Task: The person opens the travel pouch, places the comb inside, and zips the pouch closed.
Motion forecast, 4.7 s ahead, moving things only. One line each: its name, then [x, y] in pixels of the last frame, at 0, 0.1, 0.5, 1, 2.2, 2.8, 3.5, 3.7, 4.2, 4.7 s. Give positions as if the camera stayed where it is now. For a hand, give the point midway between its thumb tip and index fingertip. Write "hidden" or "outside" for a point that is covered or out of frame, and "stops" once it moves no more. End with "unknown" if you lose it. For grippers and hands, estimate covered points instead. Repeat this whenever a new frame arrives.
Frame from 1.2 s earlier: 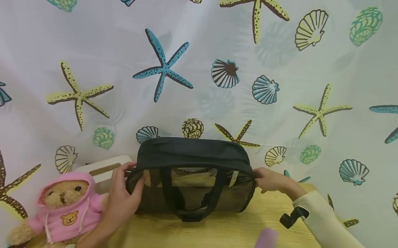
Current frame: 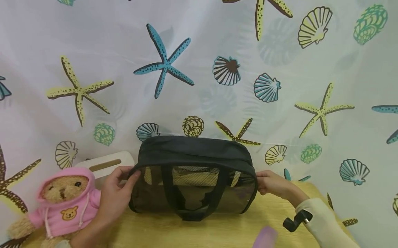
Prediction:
right hand: [236, 176] [237, 176] [236, 176] [241, 172] [241, 164] [239, 162] [234, 158] [232, 157] [230, 156] [226, 155]

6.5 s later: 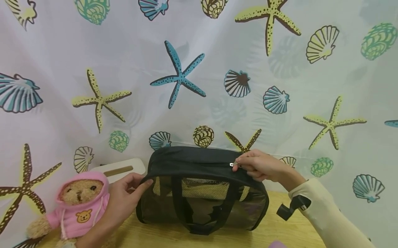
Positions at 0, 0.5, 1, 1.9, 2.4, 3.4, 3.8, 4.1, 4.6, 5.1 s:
right hand: [221, 161] [215, 161] [211, 159] [200, 158] [192, 156] [177, 156] [172, 157] [169, 157] [162, 157] [156, 158]

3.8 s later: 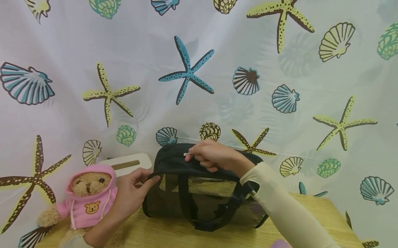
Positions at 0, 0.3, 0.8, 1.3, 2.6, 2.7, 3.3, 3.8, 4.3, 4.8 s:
left hand: [153, 171] [153, 171] [153, 170] [153, 170] [172, 151] [177, 154] [185, 163] stops
right hand: [179, 153] [176, 153] [170, 153] [164, 153] [179, 161] [182, 162] [192, 164] [209, 165] [224, 166] [238, 169]

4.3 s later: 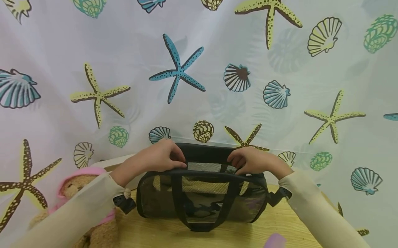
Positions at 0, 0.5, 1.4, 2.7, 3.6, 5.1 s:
purple comb: [275, 242] [275, 242] [275, 242] [272, 239] [239, 243] [250, 242]
right hand: [218, 164] [231, 166] [241, 171] [245, 230] [242, 234] [230, 230]

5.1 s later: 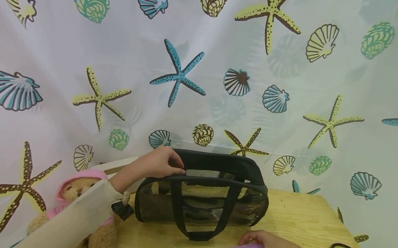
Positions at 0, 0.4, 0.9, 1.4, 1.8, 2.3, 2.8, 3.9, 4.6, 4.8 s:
purple comb: [250, 246] [247, 246] [246, 245] [243, 246] [250, 245] [255, 243] [229, 195] [219, 170] [214, 174] [213, 176]
right hand: [229, 234] [229, 233] [230, 230] [229, 231] [229, 233] [234, 232] [232, 180] [218, 161] [215, 160] [214, 160]

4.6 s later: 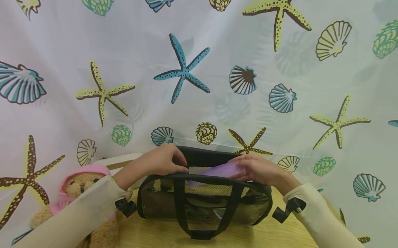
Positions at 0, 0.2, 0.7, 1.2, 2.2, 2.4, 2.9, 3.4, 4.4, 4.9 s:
purple comb: [217, 174] [216, 175] [207, 182] [206, 185] [210, 197] [210, 197] [208, 203] [208, 208] stops
left hand: [178, 166] [179, 166] [178, 166] [178, 166] [178, 167] [178, 166] [177, 167] [178, 168] [159, 162] [149, 171]
right hand: [218, 160] [217, 160] [209, 166] [208, 167] [211, 171] [213, 171] [213, 173] [215, 173] [204, 167] [177, 161]

